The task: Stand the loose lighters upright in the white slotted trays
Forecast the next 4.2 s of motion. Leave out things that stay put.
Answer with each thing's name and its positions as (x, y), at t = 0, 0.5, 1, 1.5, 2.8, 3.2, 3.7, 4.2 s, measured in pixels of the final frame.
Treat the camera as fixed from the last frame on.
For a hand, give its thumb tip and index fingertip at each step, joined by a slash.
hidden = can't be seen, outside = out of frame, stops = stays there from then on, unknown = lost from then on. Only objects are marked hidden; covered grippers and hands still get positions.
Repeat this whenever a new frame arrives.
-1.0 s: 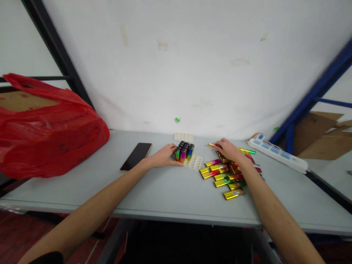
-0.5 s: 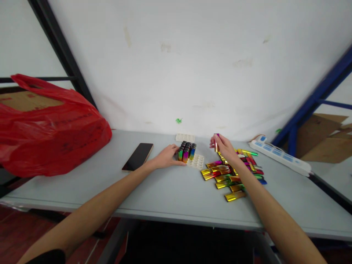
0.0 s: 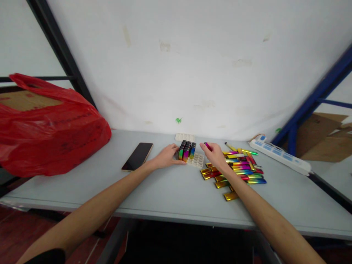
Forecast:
magenta and gold lighter: (208, 147) (206, 145) (193, 155) stops
silver and gold lighter: (230, 147) (230, 147) (230, 147) (230, 147) (229, 145) (224, 140) (207, 144) (202, 150)
right hand: (199, 142)/(208, 153) (199, 143)/(203, 151) (192, 152)/(199, 157) (191, 154)/(196, 156) (229, 147)/(228, 143) (220, 141)/(220, 138) (199, 141)/(210, 152) (196, 148)/(202, 156)

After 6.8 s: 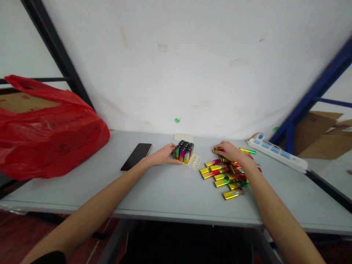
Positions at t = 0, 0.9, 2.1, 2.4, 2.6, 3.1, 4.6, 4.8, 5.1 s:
silver and gold lighter: (218, 150) (209, 142) (204, 147) (199, 150) (197, 151) stops
silver and gold lighter: hidden hidden hidden hidden hidden hidden (238, 147) (241, 151) (225, 148)
right hand: (215, 151)/(214, 151) (204, 144)/(204, 138) (200, 142)/(203, 151) (196, 147)/(201, 154) (195, 149)/(198, 155) (212, 137)/(212, 151) (230, 145)/(231, 150) (233, 155)/(232, 154) (226, 150)/(229, 149)

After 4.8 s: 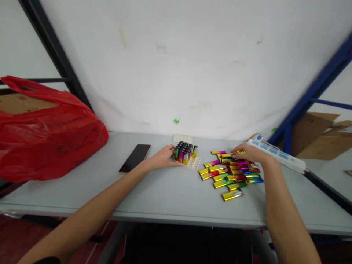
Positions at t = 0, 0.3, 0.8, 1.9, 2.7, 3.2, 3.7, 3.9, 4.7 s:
silver and gold lighter: (240, 152) (224, 149) (213, 144) (198, 154) (194, 154) stops
green and gold lighter: (246, 152) (246, 152) (246, 152) (246, 152) (246, 152) (244, 149) (243, 149) (243, 149) (216, 140)
right hand: (232, 155)/(231, 155) (225, 151)/(228, 150) (208, 137)/(208, 140) (194, 149)/(202, 157) (216, 141)/(215, 145) (242, 152)/(240, 150) (239, 150)/(239, 149) (242, 148)/(240, 144) (212, 138)/(213, 136)

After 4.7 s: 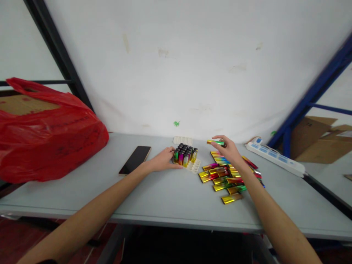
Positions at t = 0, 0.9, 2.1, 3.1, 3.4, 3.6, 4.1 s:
green and gold lighter: (216, 142) (207, 151) (194, 157) stops
right hand: (212, 141)/(213, 139) (203, 142)/(210, 156) (191, 156)/(199, 159) (229, 148)/(226, 141) (226, 147)/(224, 142) (226, 148)/(227, 143) (226, 150)/(226, 148)

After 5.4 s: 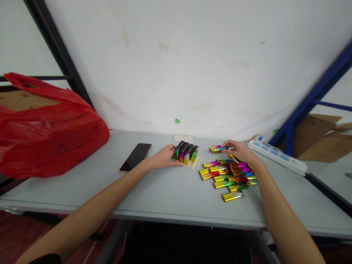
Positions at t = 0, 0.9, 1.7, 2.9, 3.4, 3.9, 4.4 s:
blue and gold lighter: (220, 150) (207, 144) (206, 148) (192, 158) stops
red and gold lighter: hidden hidden hidden (214, 151) (218, 150) (222, 150) (217, 146)
right hand: (220, 151)/(223, 149) (203, 143)/(202, 144) (197, 146)/(203, 154) (214, 138)/(215, 151) (223, 151)/(219, 147) (221, 152)/(219, 152) (215, 138)/(214, 143)

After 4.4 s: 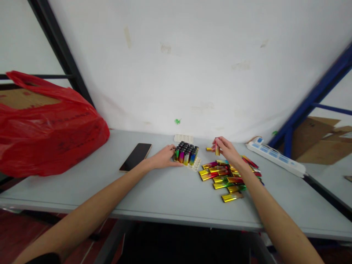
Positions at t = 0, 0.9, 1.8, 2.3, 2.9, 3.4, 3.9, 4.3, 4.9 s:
red and gold lighter: (217, 147) (211, 148) (194, 158) (191, 161) stops
magenta and gold lighter: (212, 149) (212, 149) (212, 149) (211, 150) (214, 146) (214, 145) (212, 149) (211, 147) (203, 155)
right hand: (215, 139)/(214, 144) (202, 143)/(208, 153) (191, 158)/(198, 161) (207, 145)/(206, 151) (212, 147)/(211, 145) (212, 138)/(211, 141) (203, 145)/(211, 155) (203, 143)/(205, 151) (197, 150)/(204, 158)

